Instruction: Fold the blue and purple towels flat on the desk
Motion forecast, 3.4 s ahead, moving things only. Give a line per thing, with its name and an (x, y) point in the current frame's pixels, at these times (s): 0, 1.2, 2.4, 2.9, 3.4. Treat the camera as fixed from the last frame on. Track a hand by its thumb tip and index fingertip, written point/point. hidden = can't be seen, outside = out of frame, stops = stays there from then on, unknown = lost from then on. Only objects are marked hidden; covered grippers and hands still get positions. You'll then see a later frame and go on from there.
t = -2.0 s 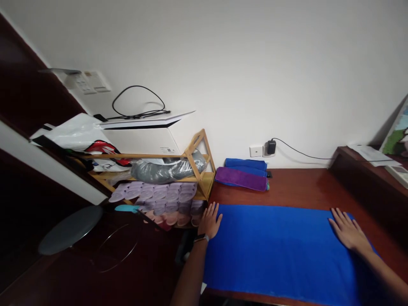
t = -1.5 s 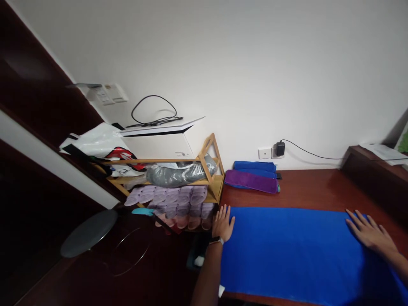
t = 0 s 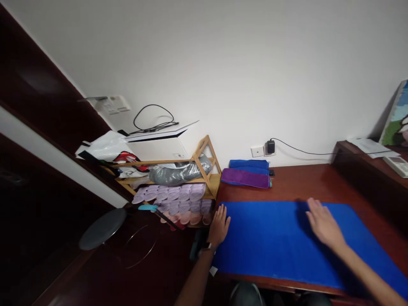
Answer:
left hand: (228, 218)/(226, 205) (231, 225)/(231, 213) (234, 214)/(230, 203) (227, 209)/(225, 201) (229, 210)/(225, 201)

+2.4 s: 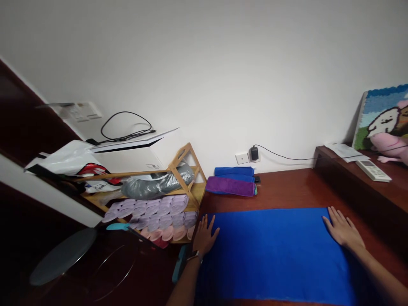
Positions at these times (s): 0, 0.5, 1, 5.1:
blue towel with white tag: (279, 251) (279, 251) (279, 251) (227, 253)
left hand: (218, 228)/(214, 216) (211, 224)/(210, 214) (213, 224)/(209, 213) (188, 296)/(189, 284)
right hand: (325, 219)/(330, 208) (326, 220)/(330, 208) (225, 228)/(227, 215) (205, 221)/(199, 221)

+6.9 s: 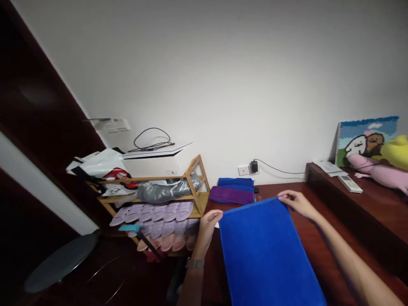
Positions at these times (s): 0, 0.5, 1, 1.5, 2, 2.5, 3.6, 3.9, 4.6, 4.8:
left hand: (223, 213)/(223, 212) (245, 236)/(247, 226) (238, 272)/(236, 263) (245, 241)/(244, 228) (262, 233)/(260, 222) (238, 228)/(237, 219) (271, 228)/(269, 216) (264, 230)/(262, 220) (235, 229)/(232, 220) (236, 230)/(232, 220)
right hand: (278, 197)/(278, 197) (264, 248)/(268, 236) (265, 237)/(261, 224) (277, 234)/(279, 222) (275, 230)/(277, 220) (275, 231)/(279, 221) (275, 230)/(275, 219) (275, 229)/(276, 219) stops

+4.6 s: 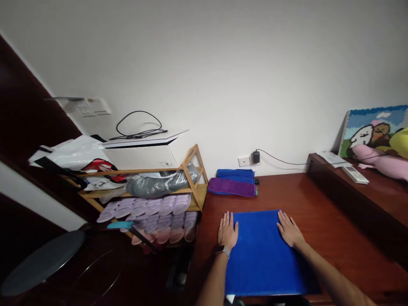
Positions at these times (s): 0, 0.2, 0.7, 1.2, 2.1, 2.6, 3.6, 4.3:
left hand: (235, 222)/(232, 212) (236, 222)/(232, 212) (276, 225)/(273, 213) (235, 224)/(231, 213) (259, 227)/(256, 213) (242, 234)/(239, 222) (287, 248)/(281, 233) (232, 248)/(229, 234)
right hand: (277, 221)/(278, 211) (278, 222)/(279, 212) (279, 223)/(277, 212) (278, 222)/(278, 212) (280, 230)/(279, 219) (281, 231)/(280, 219) (288, 246)/(285, 231) (288, 253)/(288, 238)

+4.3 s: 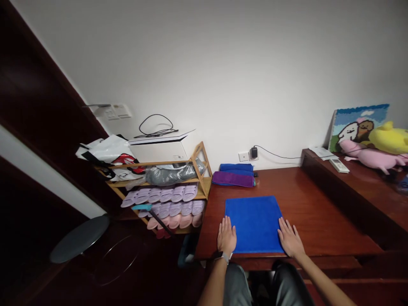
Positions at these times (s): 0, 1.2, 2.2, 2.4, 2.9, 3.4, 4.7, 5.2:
left hand: (233, 225)/(230, 215) (230, 231)/(228, 220) (261, 221)/(260, 209) (270, 218)/(268, 207) (232, 217)/(229, 207) (231, 217)/(229, 208) (231, 210)/(229, 201) (257, 204)/(255, 196)
right hand: (278, 228)/(279, 218) (279, 229)/(279, 218) (276, 218)/(276, 209) stops

